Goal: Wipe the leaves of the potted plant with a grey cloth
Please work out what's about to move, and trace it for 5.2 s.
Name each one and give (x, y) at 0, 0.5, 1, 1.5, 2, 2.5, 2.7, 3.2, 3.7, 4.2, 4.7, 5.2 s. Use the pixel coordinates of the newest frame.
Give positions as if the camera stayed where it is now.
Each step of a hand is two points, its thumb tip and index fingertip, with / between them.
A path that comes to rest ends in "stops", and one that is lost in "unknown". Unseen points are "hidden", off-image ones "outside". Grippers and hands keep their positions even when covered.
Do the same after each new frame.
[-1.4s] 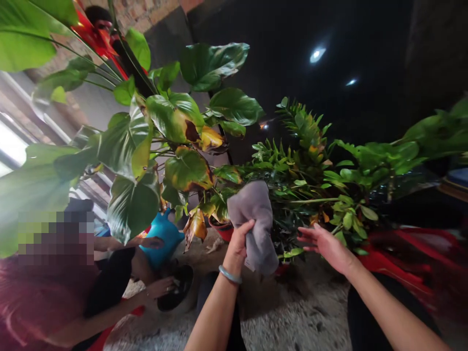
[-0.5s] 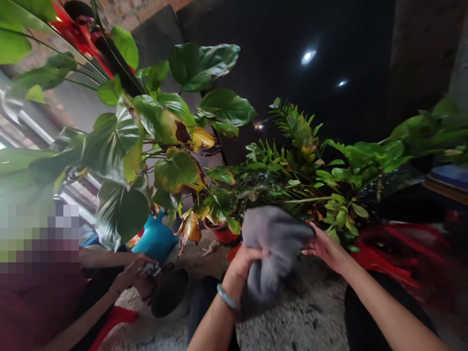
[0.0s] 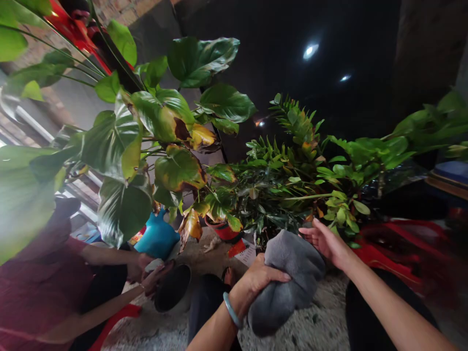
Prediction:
grey cloth: (288, 279) (279, 278) (274, 250) (243, 237) (232, 229) (231, 228) (260, 265) (260, 256) (265, 222) (265, 207) (266, 197) (267, 206)
left hand: (288, 274)/(285, 258) (284, 270)/(280, 258) (281, 243)/(275, 234) (242, 232)/(243, 232) (229, 221)/(230, 225) (228, 223)/(228, 224) (259, 254)/(260, 255) (261, 254)/(259, 249) (268, 219)/(264, 215) (267, 205)/(262, 200) (268, 193)/(261, 191) (268, 204)/(264, 196)
right hand: (308, 221)/(300, 230) (307, 219)/(300, 228) (306, 219)/(301, 227) (298, 228)/(294, 229) (299, 228)/(296, 228) (297, 231)/(300, 223) (293, 235)/(294, 228) (296, 231)/(291, 227) (299, 225)/(296, 225) (305, 216)/(296, 225) (307, 216)/(296, 225) (310, 216)/(298, 224)

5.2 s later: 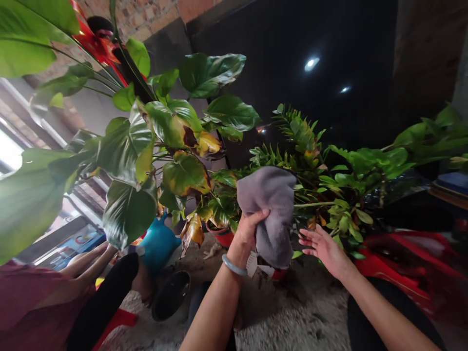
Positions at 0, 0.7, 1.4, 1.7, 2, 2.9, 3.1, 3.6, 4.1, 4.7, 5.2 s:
grey cloth: (270, 213) (270, 233) (266, 290) (232, 224) (237, 230) (251, 249) (270, 276) (282, 269) (285, 272) (288, 275) (285, 272)
left hand: (271, 211)/(267, 203) (277, 234)/(271, 227) (262, 277)/(255, 268) (234, 223)/(231, 221) unknown

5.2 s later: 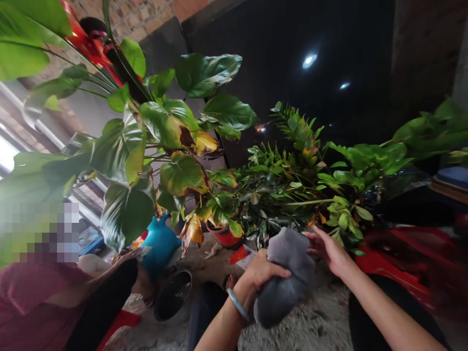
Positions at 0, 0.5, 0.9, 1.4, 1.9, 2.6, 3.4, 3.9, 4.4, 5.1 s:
grey cloth: (285, 271) (282, 268) (268, 224) (239, 214) (230, 232) (246, 245) (268, 261) (282, 276) (263, 267) (241, 255)
right hand: (306, 228)/(307, 233) (302, 240)/(304, 233) (301, 236)/(300, 231) (302, 232)/(295, 230) (303, 232)/(297, 231) (303, 233)/(296, 230) (306, 230)/(300, 231) stops

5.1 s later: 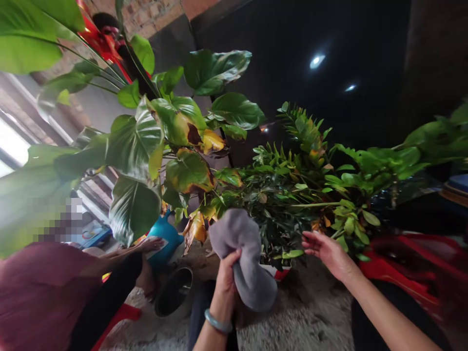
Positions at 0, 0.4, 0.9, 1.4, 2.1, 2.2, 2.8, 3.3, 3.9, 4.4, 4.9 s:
grey cloth: (245, 255) (264, 282) (259, 271) (257, 246) (287, 272) (278, 238) (272, 222) (286, 237) (283, 229) (278, 243) (260, 251)
left hand: (245, 250)/(242, 248) (262, 269)/(258, 262) (258, 256)/(257, 256) (257, 242)/(254, 241) (287, 271)/(287, 252) (278, 241)/(276, 229) (273, 221)/(269, 211) (286, 243)/(283, 230) (282, 226)/(280, 217) (278, 248)/(275, 234) (257, 254)/(253, 238)

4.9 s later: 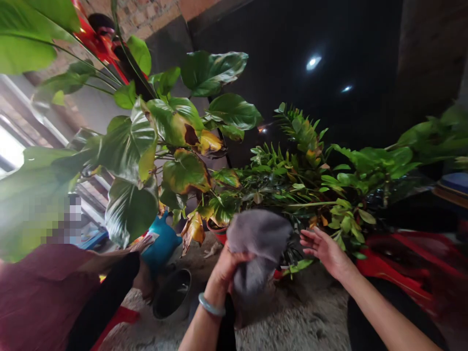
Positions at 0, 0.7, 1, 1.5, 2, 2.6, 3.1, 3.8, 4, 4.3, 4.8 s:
grey cloth: (257, 251) (237, 231) (265, 272) (287, 273) (281, 268) (283, 277) (284, 272) (270, 256) (233, 219) (259, 283) (266, 287)
left hand: (254, 254)/(250, 238) (232, 225)/(232, 224) (257, 266)/(257, 260) (280, 266)/(277, 250) (283, 262)/(281, 253) (286, 269)/(284, 258) (290, 267)/(286, 258) (264, 264)/(261, 250) (234, 220)/(228, 215) (254, 278)/(248, 270) (260, 278)/(254, 269)

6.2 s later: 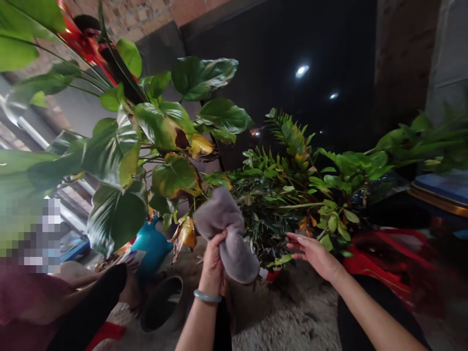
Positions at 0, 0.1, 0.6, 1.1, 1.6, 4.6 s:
grey cloth: (250, 268) (249, 266) (257, 223) (255, 212) (268, 259) (257, 249)
right hand: (296, 239)/(288, 235) (296, 239)/(289, 235) (300, 231)/(293, 236) (303, 231)/(297, 235) (298, 242)/(293, 245) (254, 248)/(258, 241)

